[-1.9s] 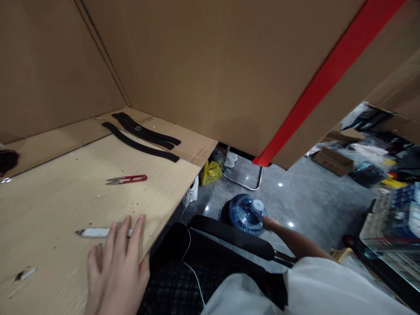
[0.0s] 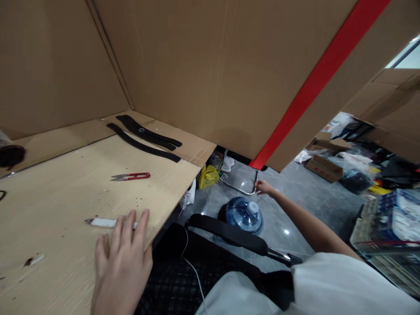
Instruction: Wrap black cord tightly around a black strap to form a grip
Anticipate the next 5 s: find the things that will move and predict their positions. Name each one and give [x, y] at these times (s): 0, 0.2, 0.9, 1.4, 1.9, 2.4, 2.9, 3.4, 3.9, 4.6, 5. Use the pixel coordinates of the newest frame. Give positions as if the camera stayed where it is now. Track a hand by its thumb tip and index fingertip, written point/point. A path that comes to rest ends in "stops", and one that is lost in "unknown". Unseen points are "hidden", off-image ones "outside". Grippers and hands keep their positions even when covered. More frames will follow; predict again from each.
white wrapped pointed tool: [109, 223] [109, 223] [109, 223] [109, 223] [109, 223] [109, 223] [109, 223] [109, 223] [109, 223] [132, 201] [156, 181]
short black cord: hidden hidden hidden [7, 310] [35, 289] [38, 284] [39, 288] [39, 286] [41, 310] outside outside
left hand: [143, 239]/[145, 213] [143, 240]/[146, 213] [137, 240]/[125, 217] outside/[11, 301] outside outside outside outside outside unknown

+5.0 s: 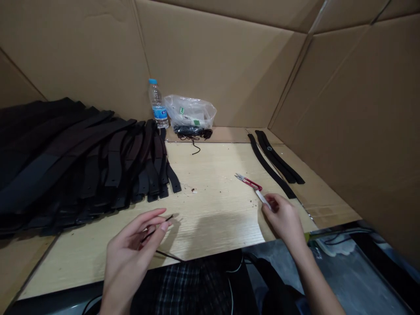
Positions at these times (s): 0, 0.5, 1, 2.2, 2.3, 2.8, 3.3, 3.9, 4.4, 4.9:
red thread snips: [249, 182] [251, 183] [248, 184] [194, 213] stops
white wrapped pointed tool: [262, 199] hidden hidden [273, 201] stops
short black cord: [157, 250] [157, 235] [164, 251] [173, 243] stops
left hand: [169, 223]/[162, 212] [176, 226]/[170, 216] [181, 221]/[174, 215] [179, 213]/[172, 212] stops
right hand: [266, 204]/[264, 200] [265, 191]/[260, 181] [252, 186]/[251, 187] [191, 219]/[192, 210] stops

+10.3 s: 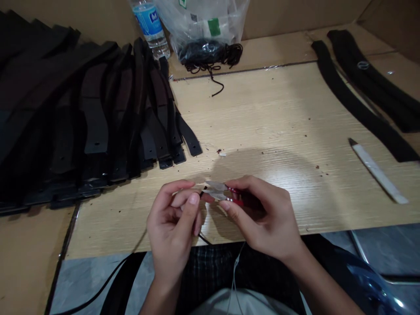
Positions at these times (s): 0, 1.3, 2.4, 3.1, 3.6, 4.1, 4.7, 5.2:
left hand: [197, 195]/[194, 186] [204, 196]/[192, 186] stops

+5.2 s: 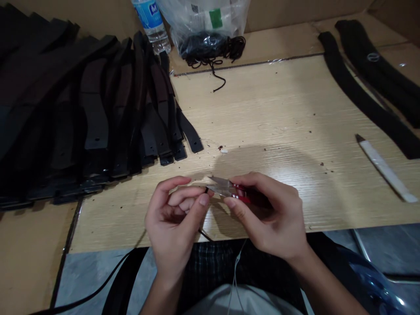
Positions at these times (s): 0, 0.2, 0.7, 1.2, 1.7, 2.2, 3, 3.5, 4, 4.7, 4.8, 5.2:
red thread snips: [235, 190] [232, 193] [229, 195] [228, 195] [228, 196] [227, 196] [232, 195] [241, 188] [238, 192] [240, 203] [240, 202] [247, 192]
short black cord: [203, 234] [203, 234] [205, 235] [206, 235] [206, 234] [205, 234] [204, 238] [204, 239] [203, 241] [208, 242] stops
left hand: [207, 193]/[189, 181] [205, 194]/[188, 182] [210, 196]/[190, 181] [212, 197]/[188, 177] [208, 194]/[188, 177] [209, 195]/[187, 178] [211, 198]/[186, 179] [206, 193]/[184, 178] [204, 192]/[187, 180] [221, 200]/[204, 182] [221, 200]/[204, 182] [216, 199]/[201, 182]
right hand: [226, 200]/[228, 190] [225, 202]/[225, 194] [223, 204]/[224, 195] [222, 203]/[224, 197] [222, 204]/[224, 198] [221, 206]/[224, 198] [223, 200]/[227, 200] [228, 195]/[232, 188] [225, 200]/[223, 184] [218, 212]/[218, 206] [217, 212]/[218, 207] [226, 200]/[223, 196]

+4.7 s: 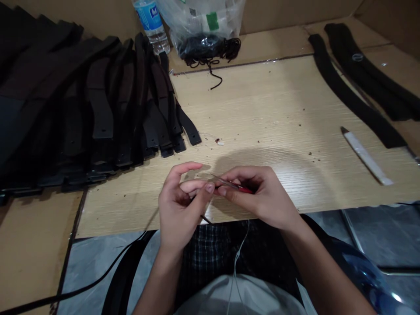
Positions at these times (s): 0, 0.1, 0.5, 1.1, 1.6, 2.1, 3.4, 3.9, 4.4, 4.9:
red thread snips: [234, 185] [233, 184] [240, 175] [233, 183] [232, 184] [237, 178] [232, 184] stops
right hand: [214, 192]/[214, 188] [213, 192]/[214, 190] [222, 183]/[219, 181] [213, 188]/[216, 191] [213, 192]/[215, 188] [218, 183]/[222, 189] [212, 190]/[217, 188] [213, 190]/[217, 188] [217, 192]/[218, 189] [212, 194]/[215, 189]

